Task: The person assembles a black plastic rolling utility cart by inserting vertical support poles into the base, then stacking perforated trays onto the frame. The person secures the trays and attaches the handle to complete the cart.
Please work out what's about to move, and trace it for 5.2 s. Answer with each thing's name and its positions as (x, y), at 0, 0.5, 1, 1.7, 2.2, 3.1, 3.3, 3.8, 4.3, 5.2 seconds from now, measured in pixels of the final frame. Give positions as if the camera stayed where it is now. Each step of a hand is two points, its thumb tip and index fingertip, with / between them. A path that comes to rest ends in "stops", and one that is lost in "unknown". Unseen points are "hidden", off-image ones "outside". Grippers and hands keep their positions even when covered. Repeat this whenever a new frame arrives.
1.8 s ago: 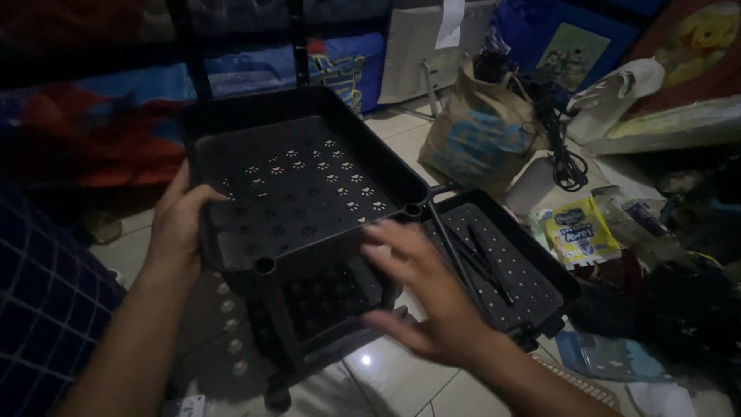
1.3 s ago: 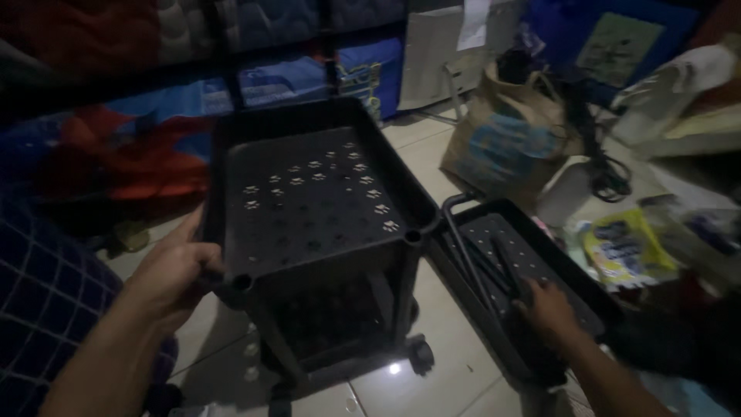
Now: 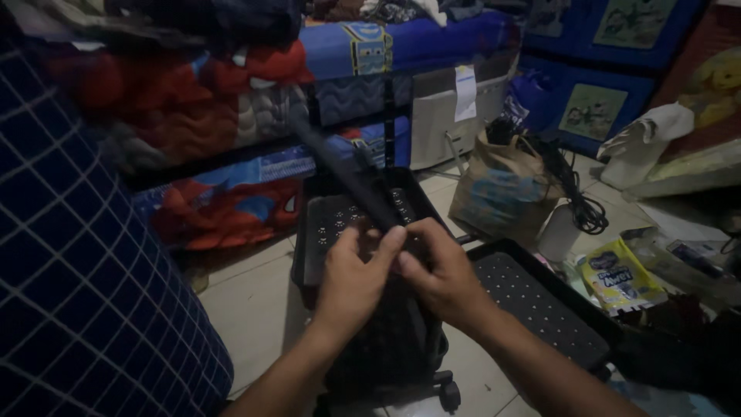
black rolling cart frame: (368, 295) (368, 295) (368, 295) (368, 295) (368, 295) (382, 256) (382, 274) (376, 276) stops
black support pole: (342, 176) (277, 185) (305, 209) (305, 210) (315, 214) (332, 199) (319, 212) (307, 216) (303, 213) (304, 209)
black support pole: (380, 191) (469, 190) (464, 183) (457, 198) (455, 199) (456, 208) stops
black U-shaped cart handle: (480, 307) (480, 307) (480, 307) (480, 307) (480, 307) (480, 307) (480, 307) (480, 307) (482, 303) (489, 329)
left hand: (397, 228)/(389, 222) (322, 226)/(313, 225) (331, 257)/(317, 252) (334, 265)/(324, 256) (317, 106)/(316, 115) (307, 111)/(319, 159) (331, 168)/(328, 195) (335, 233)/(330, 260) stops
right hand: (397, 257)/(400, 238) (469, 208)/(462, 191) (456, 200)/(440, 197) (430, 225)/(431, 248) (452, 113)/(447, 126) (454, 113)/(461, 149) (427, 173)/(432, 189) (507, 301)/(513, 297) (491, 325)/(504, 324) (496, 348)/(507, 329)

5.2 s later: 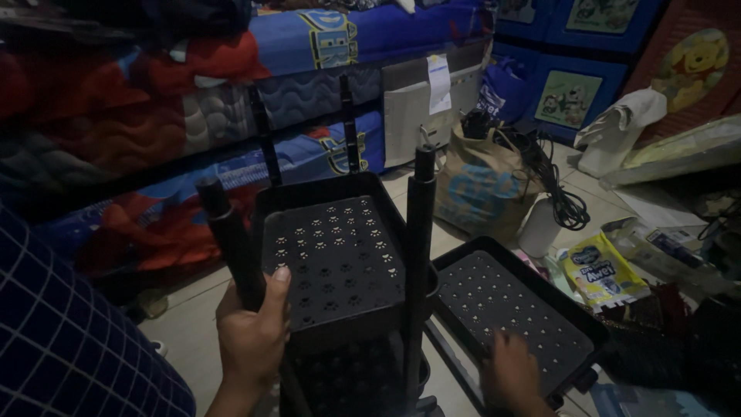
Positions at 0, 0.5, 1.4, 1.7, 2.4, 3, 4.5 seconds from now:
black rolling cart frame: (338, 307) (342, 311) (351, 301) (350, 297) (348, 301) (345, 305) (352, 335)
black support pole: (236, 255) (244, 256) (258, 258) (255, 253) (256, 261) (252, 265) (264, 318)
black perforated tray: (515, 315) (521, 278) (582, 50) (562, 291) (517, 240) (618, 137) (270, 151)
left hand: (286, 272)/(278, 298) (287, 273)/(285, 297) (300, 271)/(296, 293) (297, 271)/(291, 292) (297, 270)/(293, 292) (294, 274)/(290, 297) (229, 235)/(273, 229)
right hand: (483, 361)/(492, 339) (529, 271)/(539, 272) (576, 187)/(586, 170) (607, 168)/(588, 192) (609, 196)/(597, 205) (524, 235)/(547, 206) (364, 214)/(344, 115)

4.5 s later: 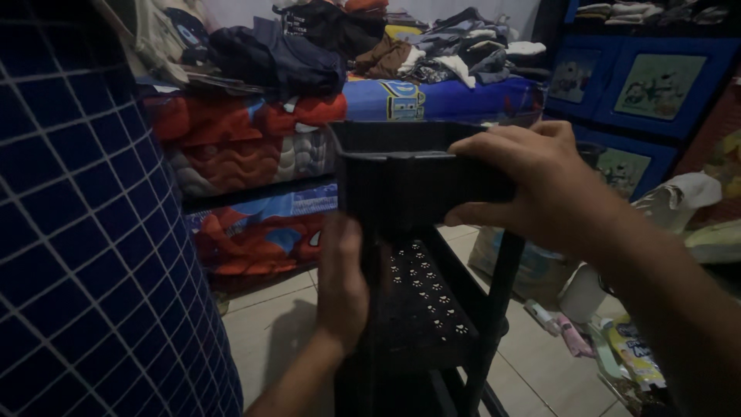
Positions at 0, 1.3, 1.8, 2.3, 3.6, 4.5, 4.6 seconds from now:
black rolling cart frame: (417, 330) (422, 329) (425, 330) (428, 327) (426, 306) (430, 295) (432, 307)
black support pole: (368, 290) (377, 284) (379, 284) (383, 281) (389, 295) stops
black perforated tray: (434, 168) (428, 160) (427, 154) (423, 148) (438, 171) (427, 163) (434, 168)
left hand: (353, 229)/(373, 234) (348, 210)/(392, 245) (356, 218)/(393, 246) (358, 218)/(395, 241) (404, 171)/(384, 176) (389, 190)/(382, 189) (374, 185)/(385, 181)
right hand: (453, 224)/(450, 159) (430, 217)/(438, 158) (425, 221)/(432, 161) (429, 218)/(433, 166) (538, 164)/(520, 178) (536, 193)/(529, 174) (527, 207)/(553, 169)

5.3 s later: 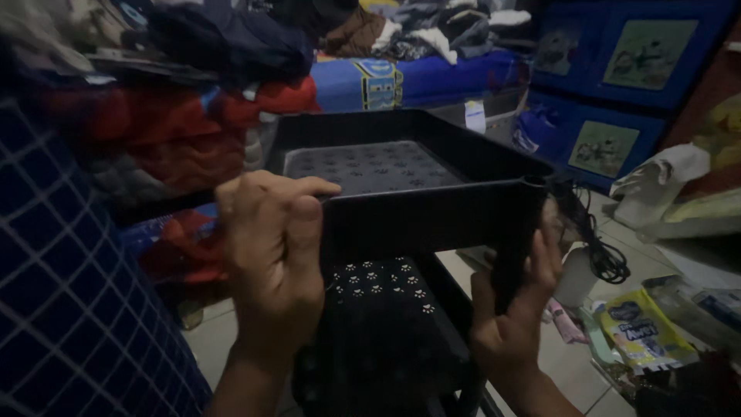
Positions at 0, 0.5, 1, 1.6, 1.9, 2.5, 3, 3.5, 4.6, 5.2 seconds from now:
black rolling cart frame: (388, 330) (389, 309) (394, 340) (391, 334) (398, 352) (386, 315) (374, 313) (361, 362) (382, 325) (384, 325)
black support pole: (354, 338) (354, 338) (354, 338) (354, 338) (354, 338) (518, 258) (496, 232) hidden hidden hidden
black support pole: (505, 290) (501, 306) (501, 306) (508, 255) (520, 225) hidden hidden hidden hidden hidden
black perforated tray: (382, 176) (386, 184) (387, 182) (392, 168) (396, 164) (379, 169) (348, 196) (376, 200) (382, 167) (391, 168)
left hand: (310, 198)/(333, 198) (312, 207)/(342, 201) (319, 213)/(344, 206) (348, 203)/(313, 201) (430, 231)/(414, 173) (283, 213)/(252, 190) (282, 261)/(247, 269) (292, 295)/(197, 228) (318, 256)/(324, 260) (329, 264)/(333, 262)
right hand: (481, 275)/(535, 231) (513, 212)/(540, 176) (552, 205)/(527, 181) (487, 284)/(499, 258) (533, 232)/(539, 221) (495, 300)/(500, 279) (494, 268)/(502, 265) (422, 323)/(446, 293) (480, 263)/(473, 248) (471, 259)/(499, 240)

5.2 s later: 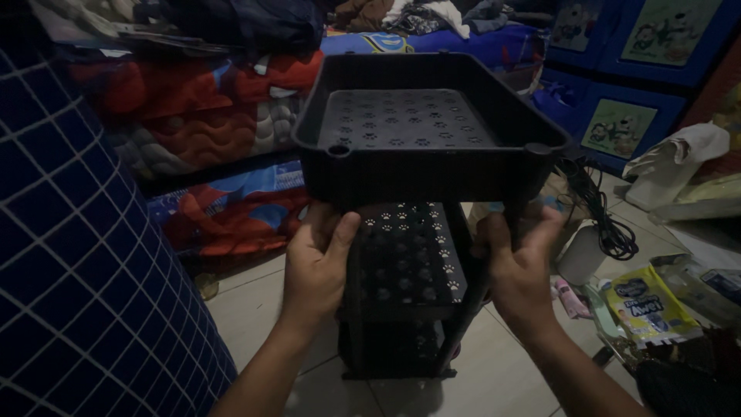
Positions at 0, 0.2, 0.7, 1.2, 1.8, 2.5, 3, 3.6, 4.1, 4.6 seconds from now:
black rolling cart frame: (405, 278) (404, 281) (406, 285) (409, 291) (408, 293) (404, 290) (410, 285) stops
left hand: (355, 217)/(356, 218) (352, 219)/(351, 213) (353, 216)/(353, 213) (355, 215)/(358, 218) (360, 218)/(352, 224) (419, 171)/(374, 164) (383, 236)/(374, 154) (377, 228)/(361, 150) (383, 228)/(364, 155) (379, 225)/(361, 156)
right hand: (491, 217)/(518, 200) (488, 220)/(573, 162) (488, 231)/(555, 139) (502, 225)/(549, 143) (502, 231)/(542, 158) (498, 231)/(544, 152) (496, 239)/(548, 148) (490, 244)/(538, 147) (496, 246)/(538, 148) (493, 231)/(543, 145)

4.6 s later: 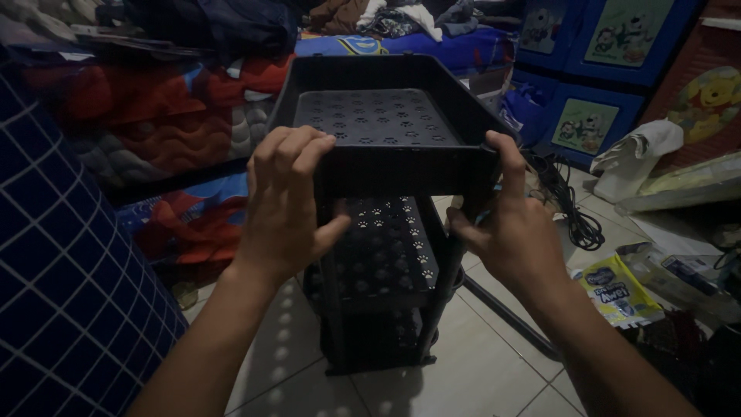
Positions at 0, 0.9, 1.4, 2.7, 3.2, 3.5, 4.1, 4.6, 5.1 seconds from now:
black rolling cart frame: (382, 271) (380, 270) (379, 272) (377, 268) (379, 270) (378, 267) (374, 271) (380, 258) (409, 263)
black perforated tray: (380, 123) (380, 124) (379, 125) (378, 120) (382, 124) (380, 125) (375, 128) (377, 131) (403, 135)
left hand: (351, 213)/(328, 143) (364, 201)/(316, 132) (365, 201)/(308, 133) (349, 210)/(311, 132) (352, 209)/(317, 146) (351, 208)/(313, 145) (359, 200)/(316, 149) (333, 170)/(336, 164) (350, 180)/(349, 168)
right hand: (459, 215)/(498, 131) (460, 205)/(497, 129) (461, 204)/(502, 132) (466, 194)/(496, 122) (459, 199)/(502, 125) (457, 199)/(498, 123) (456, 215)/(497, 141) (495, 159)/(495, 165) (512, 183)/(507, 163)

